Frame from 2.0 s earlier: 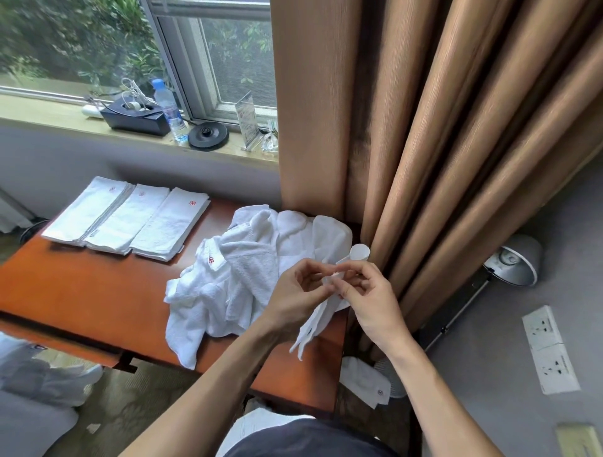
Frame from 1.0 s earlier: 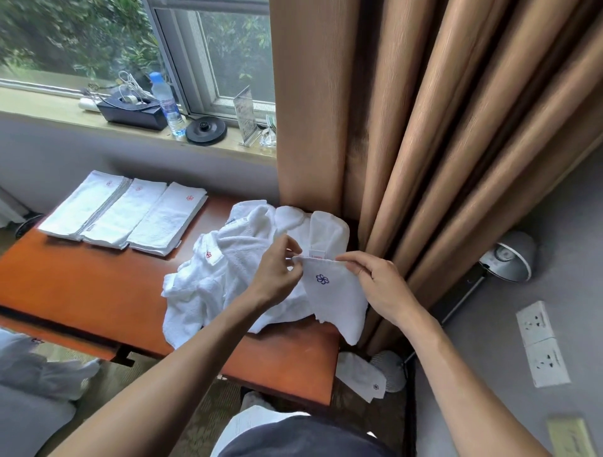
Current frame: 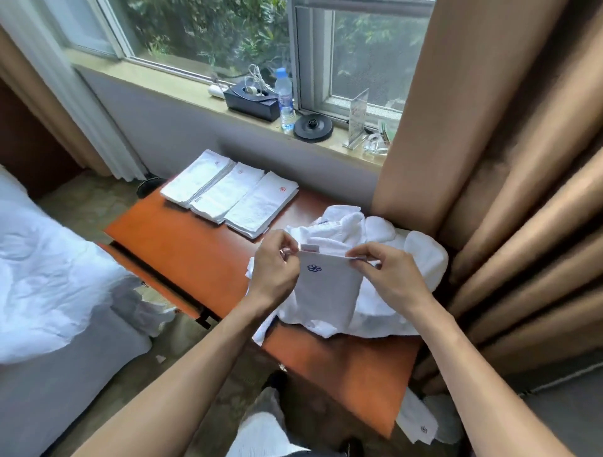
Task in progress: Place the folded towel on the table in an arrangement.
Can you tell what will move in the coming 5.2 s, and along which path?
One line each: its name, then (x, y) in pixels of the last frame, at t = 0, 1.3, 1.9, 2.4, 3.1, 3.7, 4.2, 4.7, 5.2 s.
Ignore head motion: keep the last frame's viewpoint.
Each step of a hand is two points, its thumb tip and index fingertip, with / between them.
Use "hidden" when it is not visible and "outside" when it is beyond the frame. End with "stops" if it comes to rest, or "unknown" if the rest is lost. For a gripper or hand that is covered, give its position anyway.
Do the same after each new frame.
white towel with blue flower: (326, 290) (181, 212) (164, 186) (187, 178) (222, 192) (226, 189) (221, 184) stops
left hand: (286, 257)/(294, 251) (137, 186)/(141, 180) (129, 157)/(134, 155) (163, 142)/(166, 142) (214, 156)/(216, 152) (200, 190)/(208, 184) (191, 194)/(193, 192) (190, 197)/(187, 198) (195, 197)/(192, 193)
right hand: (351, 262)/(347, 257) (181, 181)/(177, 183) (163, 164)/(154, 160) (190, 144)/(186, 143) (237, 161)/(236, 163) (216, 195)/(230, 193) (207, 201)/(203, 207) (202, 208)/(199, 213) (206, 209)/(203, 214)

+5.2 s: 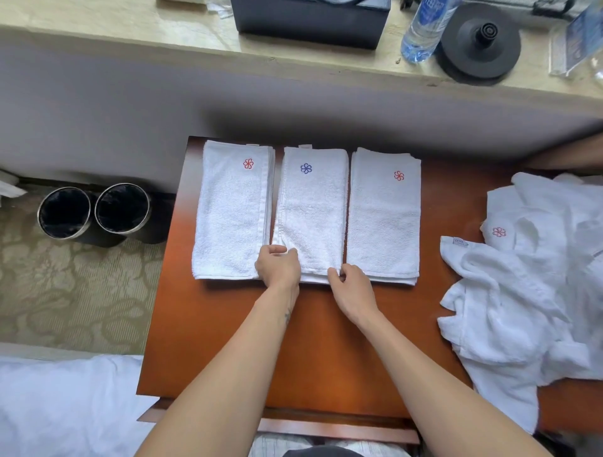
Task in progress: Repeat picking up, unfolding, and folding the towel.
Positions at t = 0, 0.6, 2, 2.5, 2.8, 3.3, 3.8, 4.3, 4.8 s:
left hand: (290, 251)/(284, 249) (282, 273)/(286, 261) outside outside outside outside outside outside outside
right hand: (333, 269)/(343, 285) (333, 278)/(338, 291) outside outside outside outside outside outside outside

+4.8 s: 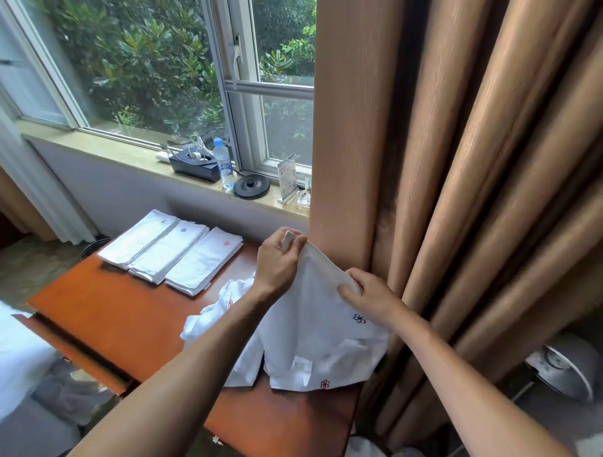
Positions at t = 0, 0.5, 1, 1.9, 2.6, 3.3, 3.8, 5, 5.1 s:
white towel with gray flower: (316, 306) (316, 309) (336, 299) (341, 316) (341, 328) (335, 324) (320, 318) (95, 298) (96, 293)
left hand: (301, 236)/(303, 240) (295, 240)/(291, 245) (326, 254)/(324, 252) (343, 285)/(346, 259) (343, 279)/(335, 264) (326, 269)/(339, 268) (277, 294)/(295, 288) (87, 262)/(77, 259) (83, 258)/(76, 254)
right hand: (338, 287)/(338, 288) (354, 272)/(360, 290) (356, 267)/(353, 275) (348, 273)/(345, 255) (337, 275)/(346, 274) (340, 282)/(350, 274) (324, 295)/(331, 287) (127, 269)/(121, 256) (127, 264)/(122, 251)

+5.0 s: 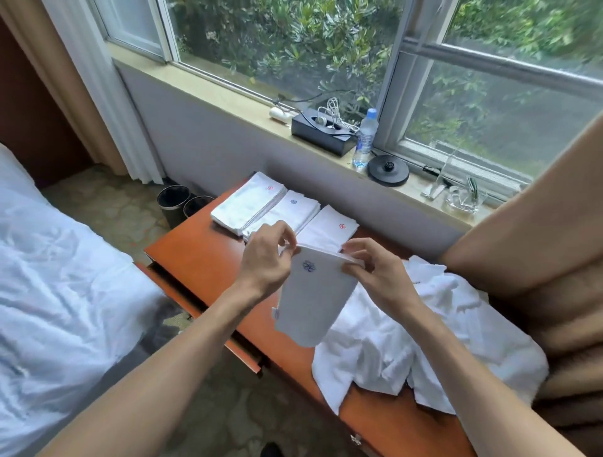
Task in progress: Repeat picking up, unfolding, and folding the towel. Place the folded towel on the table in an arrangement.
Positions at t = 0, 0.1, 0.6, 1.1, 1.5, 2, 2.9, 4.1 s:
white towel with gray flower: (312, 294) (309, 288) (286, 261) (281, 235) (304, 229) (318, 239) (320, 243) (322, 237)
left hand: (293, 248)/(292, 246) (287, 241)/(289, 238) (272, 222)/(277, 220) (261, 194)/(262, 189) (297, 185)/(298, 179) (322, 192)/(323, 188) (319, 218)/(315, 219) (292, 245)/(297, 233)
right hand: (343, 266)/(343, 253) (339, 260)/(339, 245) (315, 246)/(315, 247) (298, 220)/(292, 216) (325, 202)/(323, 202) (345, 210)/(345, 210) (340, 230)/(346, 220) (317, 257)/(327, 243)

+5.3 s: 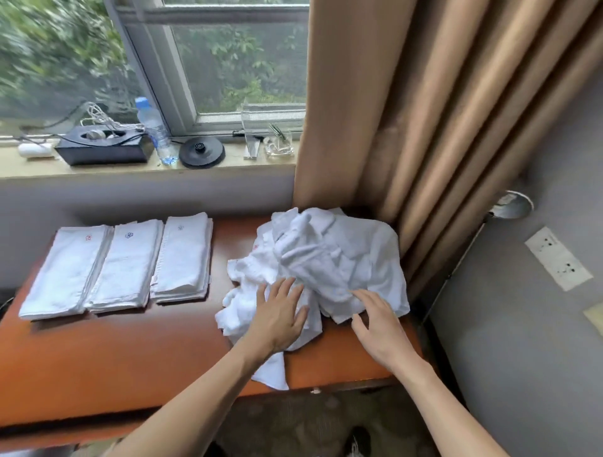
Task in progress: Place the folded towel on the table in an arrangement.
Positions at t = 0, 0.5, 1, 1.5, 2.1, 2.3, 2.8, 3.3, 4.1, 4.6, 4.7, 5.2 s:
white towel with dark emblem: hidden hidden (302, 242) (299, 233) (368, 244) (391, 239) (414, 234) (436, 249) (453, 244) (458, 246) (454, 243) (462, 253)
left hand: (305, 300)/(303, 279) (324, 291)/(320, 271) (297, 271)/(290, 255) (301, 247)/(301, 239) (352, 217)/(357, 210) (373, 202)/(380, 194) (381, 218)/(378, 211) (411, 229)/(417, 219) (432, 218)/(433, 218) (432, 220)/(437, 211) (435, 219)/(438, 212) (438, 226)/(438, 218)
right hand: (356, 311)/(355, 286) (366, 284)/(355, 269) (319, 262)/(309, 246) (307, 247)/(304, 240) (365, 218)/(367, 215) (382, 224)/(389, 221) (415, 203)/(423, 217) (420, 212)/(413, 197) (432, 217)/(440, 214) (438, 220)/(446, 217) (438, 220)/(446, 217) (436, 223)/(443, 222)

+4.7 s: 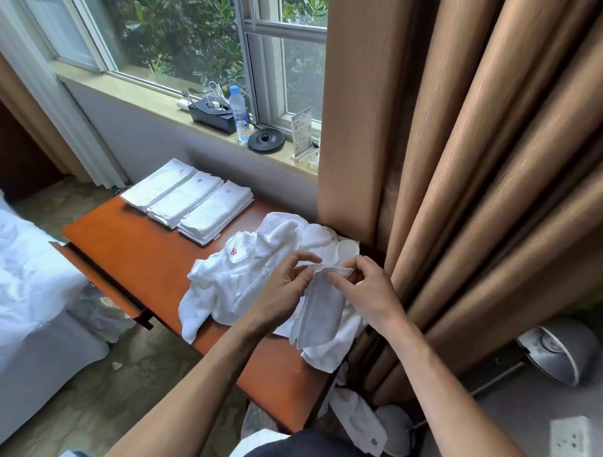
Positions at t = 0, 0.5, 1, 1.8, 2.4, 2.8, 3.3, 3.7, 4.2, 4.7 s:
white towel with dark emblem: (319, 304) (317, 318) (270, 297) (251, 341) (205, 365) (193, 370) (255, 341) (208, 340) (167, 306) (53, 270)
left hand: (311, 267)/(320, 262) (308, 275)/(314, 267) (258, 256)/(265, 251) (234, 314)/(230, 279) (205, 311)/(215, 323) (205, 298)/(218, 302) (244, 319)/(234, 329) (230, 297)/(231, 299) (121, 301)/(127, 304) (49, 257)/(40, 248)
right hand: (325, 273)/(341, 278) (314, 273)/(331, 279) (307, 270)/(316, 274) (252, 285)/(255, 280) (267, 329)/(245, 286) (227, 321)/(230, 308) (283, 293)/(284, 295) (238, 312)/(237, 290) (173, 282)/(175, 278) (74, 251)/(60, 249)

